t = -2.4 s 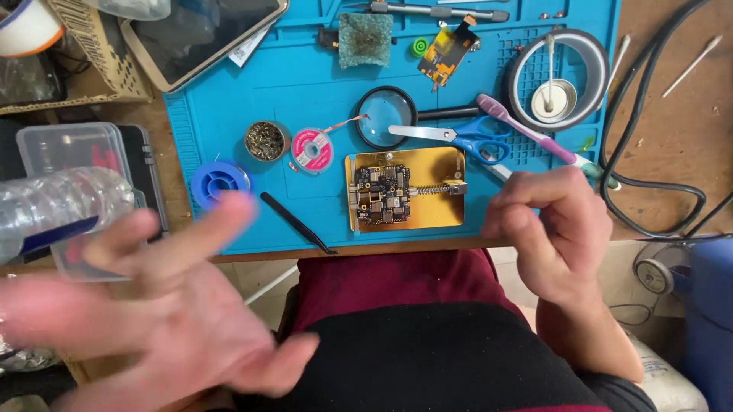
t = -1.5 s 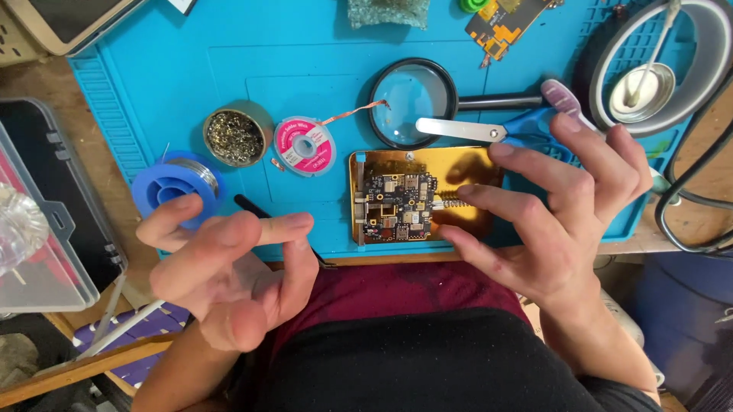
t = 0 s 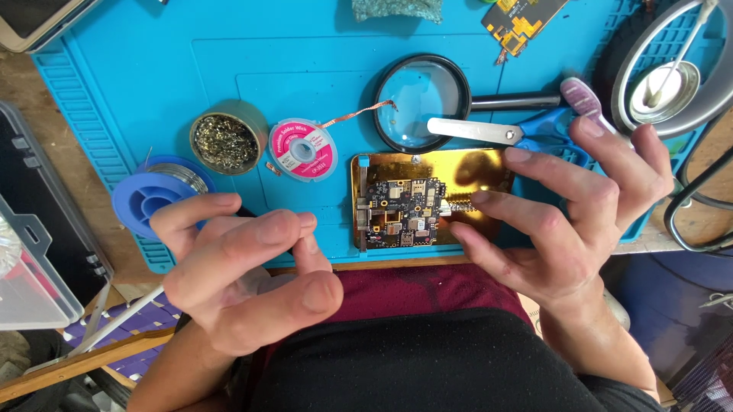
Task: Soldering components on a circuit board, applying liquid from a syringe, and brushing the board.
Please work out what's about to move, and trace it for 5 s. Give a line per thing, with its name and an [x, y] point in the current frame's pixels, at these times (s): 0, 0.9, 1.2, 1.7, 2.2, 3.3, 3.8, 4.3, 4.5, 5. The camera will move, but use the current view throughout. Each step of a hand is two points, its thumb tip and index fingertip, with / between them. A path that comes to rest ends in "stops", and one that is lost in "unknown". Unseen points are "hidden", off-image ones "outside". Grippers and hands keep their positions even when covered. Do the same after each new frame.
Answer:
left hand: [311, 219]/[329, 287] [322, 266]/[326, 278] [319, 232]/[327, 296] [298, 246]/[326, 286] [324, 249]/[322, 270] [328, 247]/[333, 261] [308, 259]/[307, 280] [342, 252]/[351, 258] [334, 257]/[357, 264] [335, 294]/[378, 316]
right hand: [454, 231]/[480, 195] [457, 231]/[482, 194] [456, 237]/[483, 195] [439, 273]/[453, 204] [422, 263]/[432, 187] [537, 293]/[551, 264] outside outside outside outside/[611, 404]

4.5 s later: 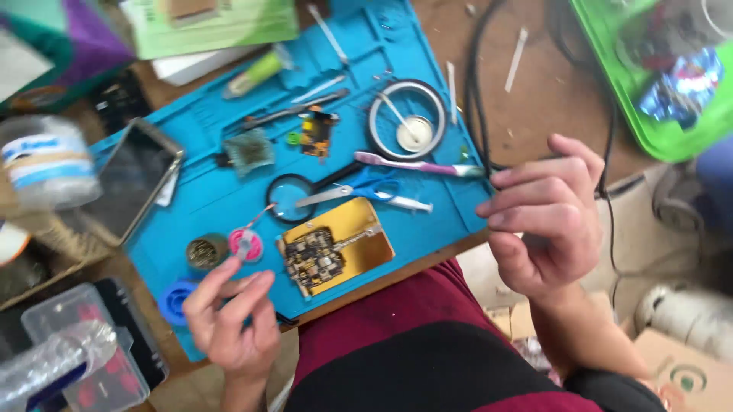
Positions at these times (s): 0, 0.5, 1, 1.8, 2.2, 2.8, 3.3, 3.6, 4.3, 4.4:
left hand: [257, 283]/[263, 278] [249, 296]/[269, 296] outside/[195, 292] [320, 395]/[207, 344] [269, 394]/[135, 337] [185, 341]/[107, 405] [284, 292]/[187, 324] [279, 274]/[261, 292] [345, 356]/[270, 308] [346, 396]/[263, 297]
right hand: [506, 237]/[503, 224] [357, 298]/[385, 276] [327, 291]/[340, 272] [336, 294]/[340, 285] [335, 281]/[329, 284] [350, 236]/[363, 228] [377, 220]/[394, 213] [418, 174]/[433, 171] [342, 309]/[369, 263] [351, 296]/[380, 268]

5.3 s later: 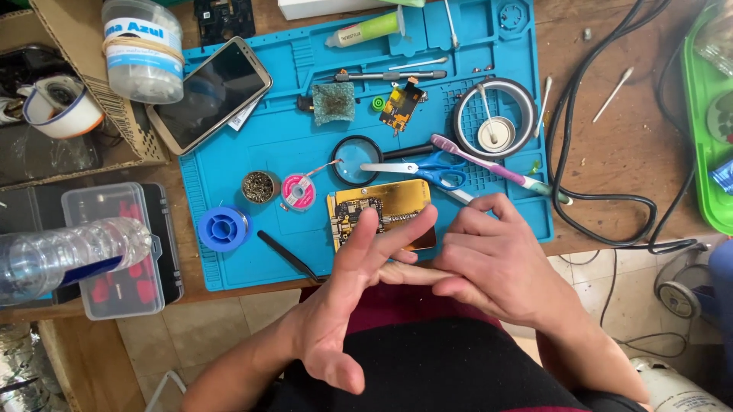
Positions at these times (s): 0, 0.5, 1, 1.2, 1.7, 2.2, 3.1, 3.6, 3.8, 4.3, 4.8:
yellow-green flux tube: [366, 30] [366, 30] [366, 30] [366, 30] [366, 30] [391, 20] [400, 178] [398, 206] [396, 211] [419, 209] [419, 225]
small green cap: [378, 103] [378, 103] [378, 103] [378, 103] [378, 103] [378, 103] [347, 215] [342, 222] [340, 219] [359, 214] [352, 242]
left hand: [354, 383]/[368, 217] [307, 368]/[358, 201] [317, 392]/[354, 215] [287, 371]/[321, 208] [355, 356]/[373, 321] [369, 318]/[384, 301] [342, 263]/[312, 232] [372, 243]/[303, 189] [372, 239]/[270, 175] [313, 248]/[240, 217] [345, 260]/[333, 244]
right hand: [437, 290]/[453, 276] [428, 307]/[472, 274] [432, 273]/[458, 264] [417, 275]/[434, 267] [360, 46]/outside [388, 38]/outside [348, 226]/[352, 212] [340, 237]/[361, 220] [337, 237]/[361, 221] [353, 230]/[374, 211] [355, 254]/[355, 226]

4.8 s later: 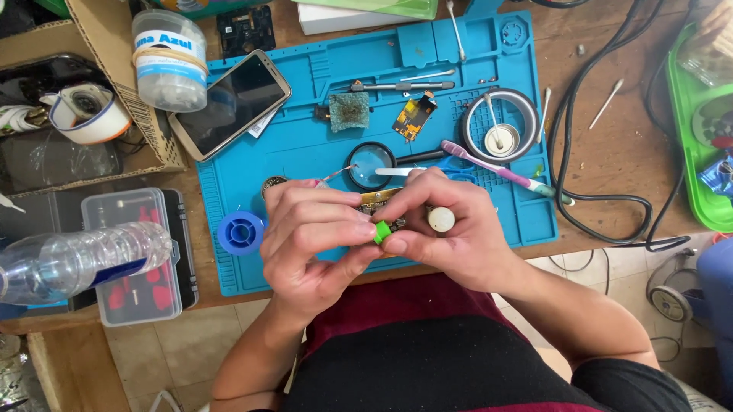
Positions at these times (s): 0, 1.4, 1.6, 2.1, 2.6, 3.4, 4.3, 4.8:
yellow-green flux tube: [440, 219] [414, 203] [412, 201] [416, 198] [430, 191] [411, 231] [416, 228] [418, 227]
small green cap: [381, 232] [380, 263] [389, 258] [390, 267] [380, 292] [357, 247] stops
left hand: [379, 247]/[366, 232] [383, 282]/[371, 247] [392, 276]/[382, 242] [395, 282]/[380, 255] [384, 307]/[372, 277] [353, 261]/[351, 228] [357, 258]/[350, 227] [357, 257]/[350, 226]
right hand: [385, 243]/[383, 217] [411, 215]/[410, 199] [407, 216]/[411, 195] [411, 214]/[414, 192] [406, 210]/[426, 183] [396, 252]/[389, 224] stops

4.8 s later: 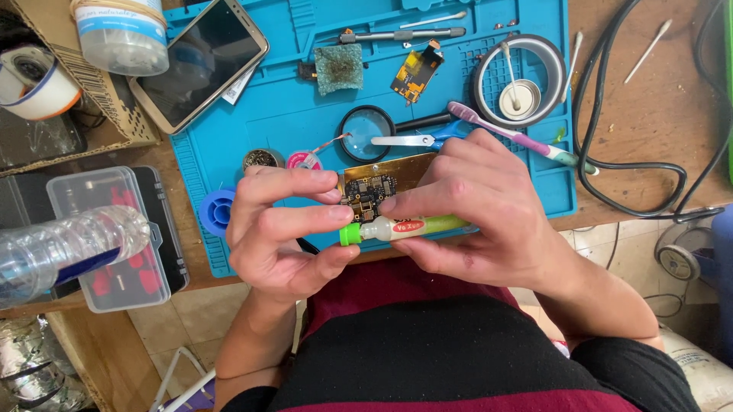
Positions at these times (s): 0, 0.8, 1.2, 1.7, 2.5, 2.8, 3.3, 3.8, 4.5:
yellow-green flux tube: [417, 225] [415, 236] [430, 84] [361, 24] [410, 12] [410, 12] [410, 12] [410, 12] hidden
small green cap: [349, 235] [358, 241] [372, 89] [327, 35] [341, 28] [341, 28] [341, 28] [341, 28] hidden
left hand: [347, 250]/[339, 213] [360, 254]/[352, 225] [304, 210]/[288, 207] [268, 197]/[245, 202] [396, 316]/[339, 282] [410, 342]/[354, 269] [384, 313]/[317, 170] [367, 213]/[260, 142] [309, 204]/[195, 143]
right hand: [392, 240]/[387, 207] [391, 251]/[389, 218] [402, 96]/[409, 61] [358, 37]/outside [415, 234]/[397, 233] [431, 247]/[431, 235] [492, 212]/[474, 205] [508, 150]/[509, 124] [468, 183]/[500, 152]

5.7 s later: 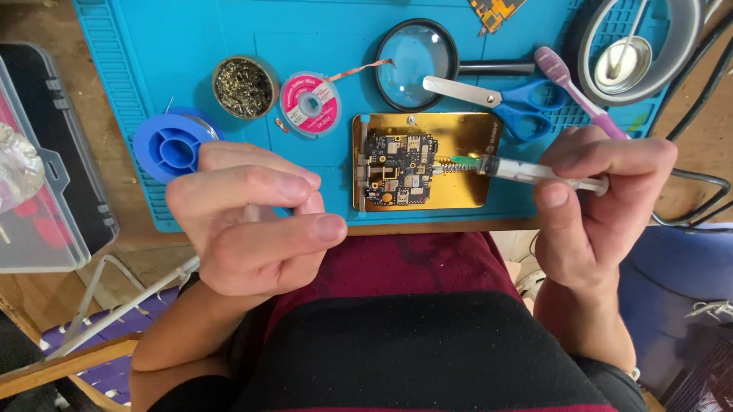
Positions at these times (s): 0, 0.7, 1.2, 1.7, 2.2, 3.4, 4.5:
clear syringe with green needle hub: [527, 172] [522, 168] [524, 167] [518, 161] [547, 158] [344, 231] [291, 208]
pink and white toothbrush: [599, 118] [599, 118] [599, 118] [599, 118] [599, 118] [602, 118] [497, 180]
left hand: [330, 207]/[335, 227] [333, 199]/[348, 206] [335, 196]/[355, 199] [337, 190]/[352, 195] [344, 198]/[361, 200] [363, 266]/[364, 220] [290, 238]/[301, 188]
right hand: [550, 183]/[584, 167] [543, 176]/[575, 163] [544, 178]/[579, 164] [536, 171]/[568, 161] [570, 169]/[610, 165] [618, 146]/[649, 133] [518, 198]/[524, 182]

